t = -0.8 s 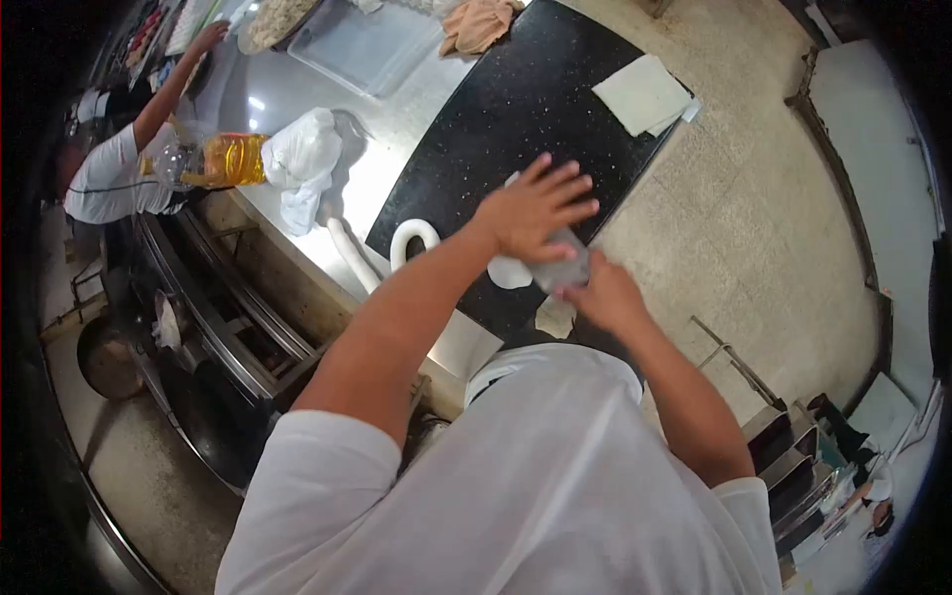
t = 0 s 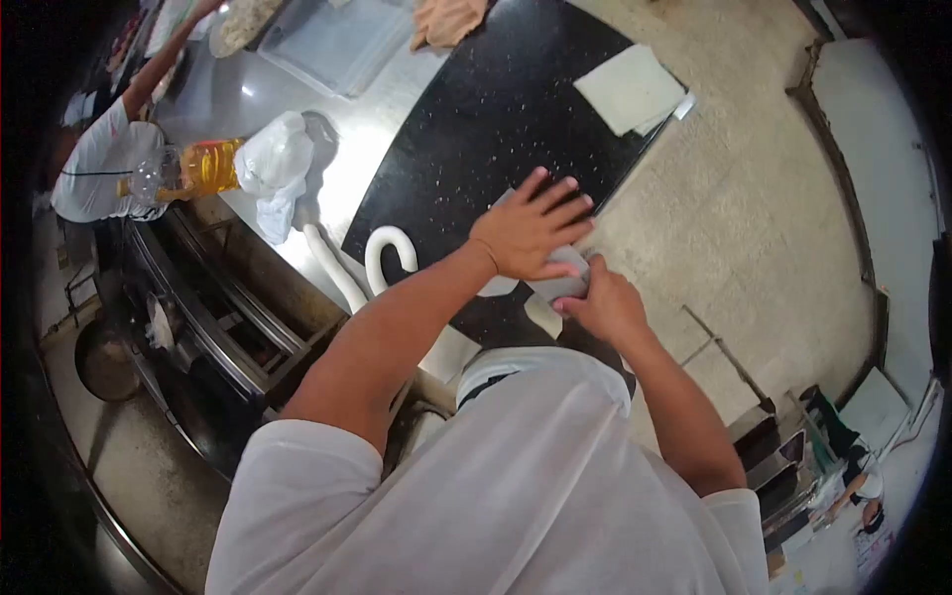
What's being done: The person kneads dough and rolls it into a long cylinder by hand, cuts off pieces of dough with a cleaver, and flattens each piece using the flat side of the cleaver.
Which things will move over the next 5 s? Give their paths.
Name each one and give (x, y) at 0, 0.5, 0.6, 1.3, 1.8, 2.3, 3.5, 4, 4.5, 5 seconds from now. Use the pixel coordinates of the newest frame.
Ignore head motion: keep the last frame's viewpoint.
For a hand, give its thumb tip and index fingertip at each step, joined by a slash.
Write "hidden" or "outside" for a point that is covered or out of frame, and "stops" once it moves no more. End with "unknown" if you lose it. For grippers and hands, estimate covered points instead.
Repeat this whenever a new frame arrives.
steel cleaver with black handle: (558, 274) (571, 277) (565, 248) (531, 272) (576, 244) (556, 247) (627, 131) (441, 307) (622, 283) (594, 189)
long white dough rope: (370, 271) (370, 271) (370, 271) (370, 271) (370, 271) (370, 271) (373, 318) (370, 318) (378, 299) (378, 299)
flat white dough piece: (498, 283) (498, 283) (498, 283) (498, 283) (498, 283) (488, 256) (517, 46) stops
left hand: (571, 272)/(587, 222) (585, 280)/(602, 233) (585, 233)/(600, 183) (552, 266)/(576, 218) (597, 219)/(606, 162) (498, 255)/(488, 233) (417, 268)/(391, 271) (415, 306)/(402, 293) (527, 287)/(515, 254) (559, 249)/(551, 192)
right hand: (558, 306)/(591, 269) (572, 319)/(600, 281) (571, 274)/(598, 234) (532, 299)/(559, 276) (571, 284)/(606, 266) (582, 308)/(602, 294) (633, 177)/(633, 182) (495, 338)/(504, 329) (644, 343)/(650, 342) (614, 234)/(618, 244)

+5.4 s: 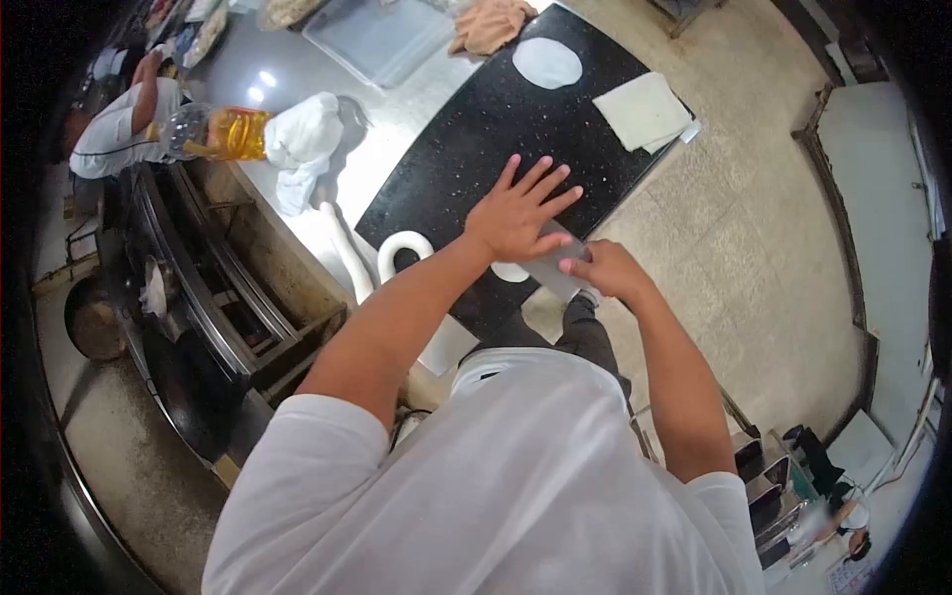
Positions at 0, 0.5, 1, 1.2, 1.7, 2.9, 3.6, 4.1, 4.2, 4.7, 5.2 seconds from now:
steel cleaver with black handle: (553, 262) (554, 247) (558, 238) (553, 305) (560, 297) (562, 322) (555, 276) (680, 108) (641, 124) (437, 301) (578, 306)
long white dough rope: (382, 268) (382, 268) (382, 268) (382, 268) (382, 268) (382, 268) (382, 268) (382, 268) (381, 298) stops
flat white dough piece: (510, 271) (510, 271) (510, 271) hidden hidden (521, 265) (535, 219) (538, 69) stops
left hand: (564, 243)/(578, 194) (569, 239)/(593, 196) (576, 223)/(595, 179) (565, 300)/(588, 259) (576, 285)/(596, 242) (556, 255)/(537, 242) (525, 184)/(521, 163) (487, 211)/(472, 197) (450, 255)/(421, 255) (419, 286)/(406, 274) (498, 293)/(488, 268)
right hand: (562, 269)/(579, 268) (558, 274)/(586, 240) (566, 268)/(597, 235) (556, 336)/(583, 306) (566, 326)/(589, 294) (569, 376)/(596, 357) (593, 298)/(601, 276) (679, 158)/(671, 166) (648, 162)/(647, 172) (489, 329)/(495, 323) (607, 357)/(618, 355)

